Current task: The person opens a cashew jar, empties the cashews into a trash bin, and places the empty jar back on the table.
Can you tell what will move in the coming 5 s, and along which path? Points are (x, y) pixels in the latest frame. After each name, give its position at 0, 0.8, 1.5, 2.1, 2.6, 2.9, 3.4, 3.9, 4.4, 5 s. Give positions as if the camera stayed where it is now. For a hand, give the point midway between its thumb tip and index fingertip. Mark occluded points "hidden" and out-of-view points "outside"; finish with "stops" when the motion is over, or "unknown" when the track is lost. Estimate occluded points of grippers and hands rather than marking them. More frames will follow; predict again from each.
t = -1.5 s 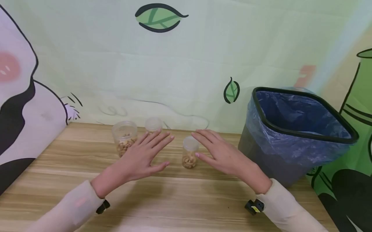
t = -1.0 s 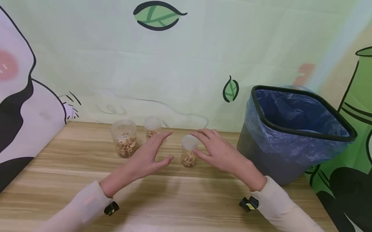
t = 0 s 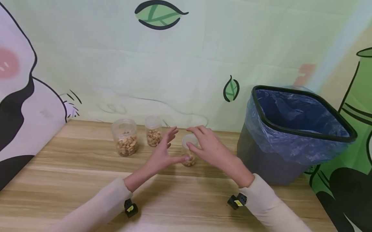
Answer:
left hand: (181, 139) (188, 142) (193, 146) (193, 149) (192, 148) (193, 150) (191, 152) (190, 156) (190, 155) (190, 159)

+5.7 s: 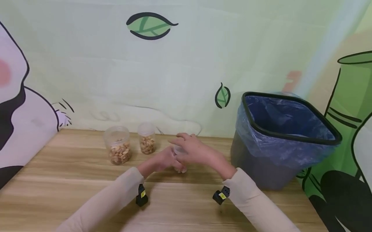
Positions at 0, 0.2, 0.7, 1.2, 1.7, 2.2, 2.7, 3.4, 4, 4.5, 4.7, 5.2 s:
round translucent jar lid: (180, 149) (180, 147) (179, 147) (180, 146) (180, 146) (180, 145) (180, 146) (194, 145) (202, 155) (201, 159) (200, 162) (199, 163)
right hand: (171, 145) (177, 138) (175, 148) (173, 138) (175, 145) (177, 138) (176, 145) (188, 143) (196, 153) (195, 156) (195, 158) (195, 159)

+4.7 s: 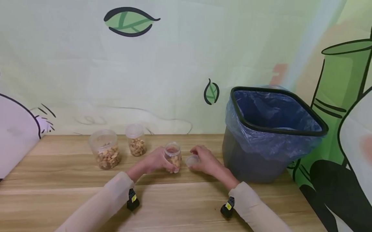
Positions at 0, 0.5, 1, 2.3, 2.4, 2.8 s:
small clear plastic jar: (173, 158) (173, 158) (171, 158) (162, 128) (163, 126) (166, 119)
gray trash bin with blue liner: (270, 135) (270, 135) (270, 135) (270, 135) (270, 135) (255, 127)
left hand: (178, 161) (178, 160) (177, 157) (167, 126) (167, 123) (171, 117)
right hand: (188, 157) (187, 158) (186, 157) (298, 143) (301, 140) (285, 123)

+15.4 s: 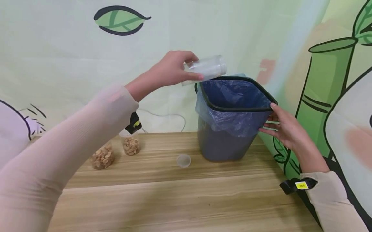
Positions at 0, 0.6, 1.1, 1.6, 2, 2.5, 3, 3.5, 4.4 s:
small clear plastic jar: (205, 70) (177, 84) (165, 107) (168, 131) (167, 136) (169, 140) (170, 146) (169, 148) (170, 150)
left hand: (197, 74) (174, 90) (166, 114) (168, 132) (168, 138) (169, 142) (171, 146) stops
right hand: (260, 111) (259, 110) (260, 111) (260, 110) (260, 111) (260, 110) (261, 110) (262, 112) (233, 139)

